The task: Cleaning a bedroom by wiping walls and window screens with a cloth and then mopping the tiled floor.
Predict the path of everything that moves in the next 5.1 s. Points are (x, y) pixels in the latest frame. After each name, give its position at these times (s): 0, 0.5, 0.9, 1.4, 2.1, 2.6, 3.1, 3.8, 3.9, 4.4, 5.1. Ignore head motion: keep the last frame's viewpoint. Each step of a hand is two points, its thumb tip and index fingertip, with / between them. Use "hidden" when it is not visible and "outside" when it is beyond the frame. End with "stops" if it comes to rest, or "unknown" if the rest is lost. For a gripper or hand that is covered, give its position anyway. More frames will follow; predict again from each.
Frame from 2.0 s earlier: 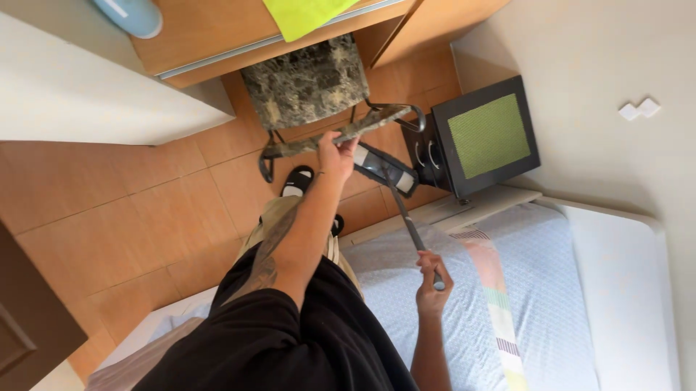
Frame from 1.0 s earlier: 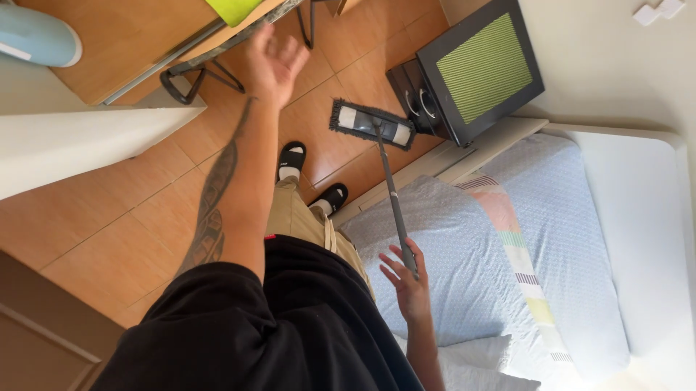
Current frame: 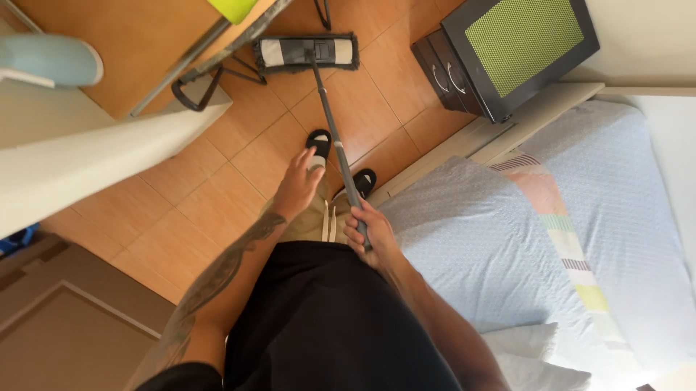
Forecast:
flat mop with grey handle: (312, 60) (281, 72) (294, 68) (298, 36) (315, 73) (348, 137) (336, 136) (388, 121) (385, 101) (347, 61) (356, 97)
left hand: (322, 170)/(314, 149) (260, 174)/(250, 161) (234, 188)/(226, 180) (248, 177)/(240, 167) (237, 231)/(229, 221) (230, 279)/(223, 268) (303, 245)/(296, 223) (431, 224)/(431, 216) (430, 205)/(437, 182) (319, 223)/(306, 202) (319, 225)/(305, 207)
right hand: (357, 208)/(354, 195) (303, 127)/(303, 120) (320, 133)/(316, 127) (306, 149)/(301, 140) (348, 172)/(348, 151) (370, 186)/(364, 185) (388, 231)/(384, 212) (436, 258)/(437, 237) (439, 234)/(439, 214) (409, 144)/(406, 130) (440, 182)/(437, 162)

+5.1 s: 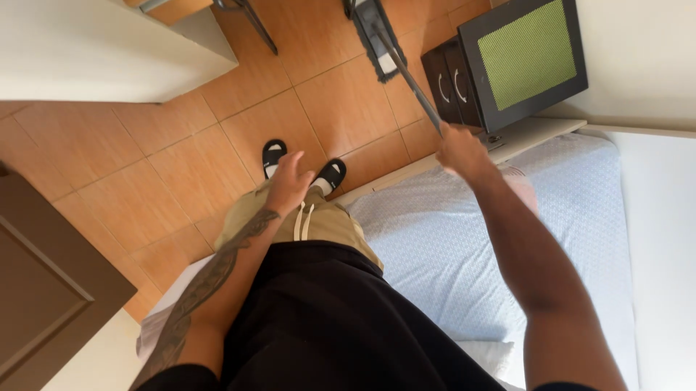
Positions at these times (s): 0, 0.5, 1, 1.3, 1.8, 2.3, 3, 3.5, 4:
flat mop with grey handle: (382, 41) (376, 125) (258, 140) (199, 164) (215, 197) (328, 165) (286, 213) (203, 234) outside
left hand: (312, 173)/(302, 153) (383, 245)/(409, 234) (269, 260)/(273, 251) (216, 277)/(224, 265) (259, 284)/(244, 275) (311, 226)/(313, 199) (276, 269)/(275, 260) (193, 284)/(192, 274) (19, 282)/(15, 269)
right hand: (445, 144)/(444, 127) (398, 264)/(403, 241) (245, 287)/(258, 262) (185, 305)/(203, 277) (203, 315)/(204, 326) (257, 239)/(259, 243) (232, 297)/(232, 297) (114, 321)/(128, 322) outside

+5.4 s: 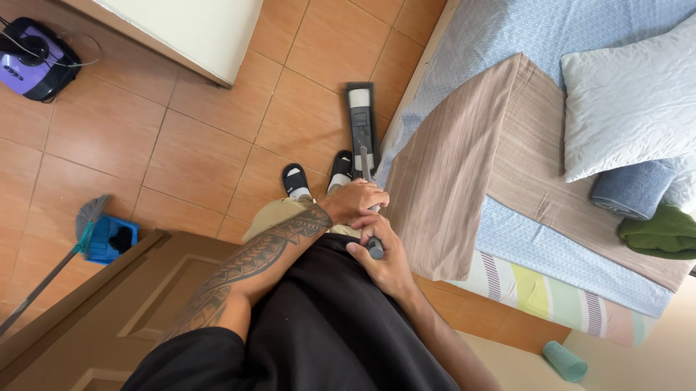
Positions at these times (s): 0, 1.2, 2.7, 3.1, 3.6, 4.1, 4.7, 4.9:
flat mop with grey handle: (362, 133) (371, 95) outside outside outside (245, 127) (110, 177) (86, 166)
left hand: (378, 213)/(380, 205) (366, 188)/(373, 168) (274, 263)/(277, 261) (290, 275)/(288, 275) (273, 240)/(274, 239) (269, 279)/(274, 275) (268, 314)/(271, 308) (286, 303)/(290, 299)
right hand: (350, 247)/(365, 246) (392, 193)/(384, 193) (501, 10)/(508, 2) outside (460, 25)/(457, 25) (352, 149)/(340, 140) (205, 193)/(197, 188) (267, 180)/(255, 175)

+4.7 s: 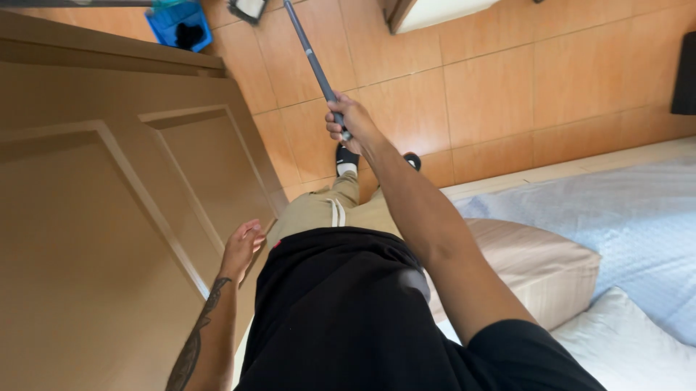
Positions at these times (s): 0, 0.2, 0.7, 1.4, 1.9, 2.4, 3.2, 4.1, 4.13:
flat mop with grey handle: (291, 15) outside (383, 106) outside (360, 91) (535, 172) (617, 140) (381, 64) (364, 65)
left hand: (256, 227)/(259, 222) (271, 229)/(275, 229) (310, 179)/(311, 173) (254, 264)/(256, 260) (267, 170)/(260, 189) (324, 183)/(327, 187) (325, 198)/(325, 201) (305, 196)/(305, 191) (303, 197)/(303, 191)
right hand: (333, 107)/(329, 95) (394, 159)/(385, 142) (456, 249)/(450, 228) (319, 54)/(319, 70) (442, 267)/(437, 243) (488, 310)/(489, 293) (544, 245)/(548, 241) (398, 206)/(399, 190) (389, 204)/(388, 187)

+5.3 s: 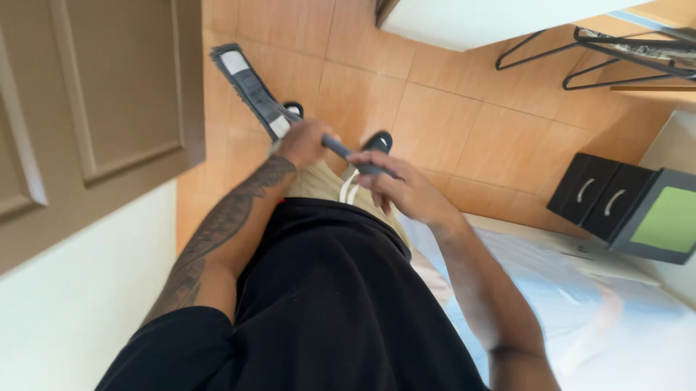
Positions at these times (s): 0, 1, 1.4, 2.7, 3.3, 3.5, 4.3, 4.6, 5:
flat mop with grey handle: (259, 96) (263, 99) outside (243, 124) (262, 119) (242, 128) (201, 39) outside outside
left hand: (336, 140)/(328, 143) (324, 113)/(311, 110) (339, 33)/(326, 23) (332, 127)/(320, 129) (318, 155)/(313, 155) (299, 157)/(292, 154) (277, 62)/(266, 58) (332, 7)/outside (343, 35)/(330, 35)
right hand: (369, 181)/(350, 163) (322, 117)/(319, 110) (344, 22)/(345, 12) (316, 142)/(330, 143) (327, 205)/(326, 191) (300, 195)/(302, 184) (248, 59)/(248, 62) (299, 30)/(303, 29) (345, 74)/(352, 74)

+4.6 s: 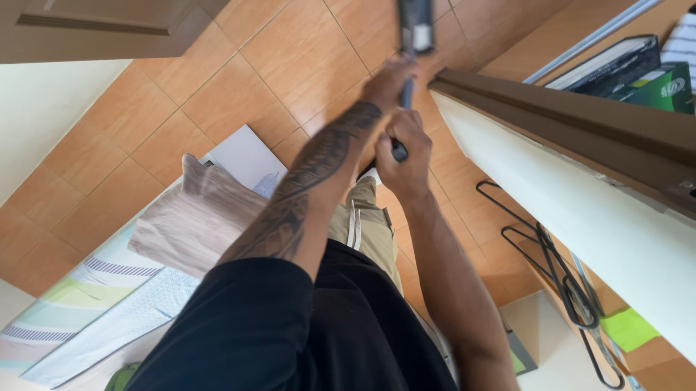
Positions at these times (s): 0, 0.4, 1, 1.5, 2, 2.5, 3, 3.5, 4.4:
flat mop with grey handle: (413, 24) (358, 40) (250, 135) (255, 109) (410, 28) (515, 71) (418, 281) (425, 372) outside
left hand: (414, 85)/(415, 76) (409, 138)/(400, 128) (280, 170)/(273, 171) (268, 144)/(258, 139) (394, 101)/(382, 81) (425, 193)/(419, 183) (390, 295)/(383, 286) (366, 355)/(376, 357) outside
right hand: (386, 137)/(391, 143) (397, 219)/(403, 225) (249, 233)/(262, 229) (251, 208)/(263, 204) (363, 168)/(370, 167) (382, 285)/(395, 288) (358, 363)/(370, 368) (376, 383)/(373, 390) (382, 340)/(386, 340)

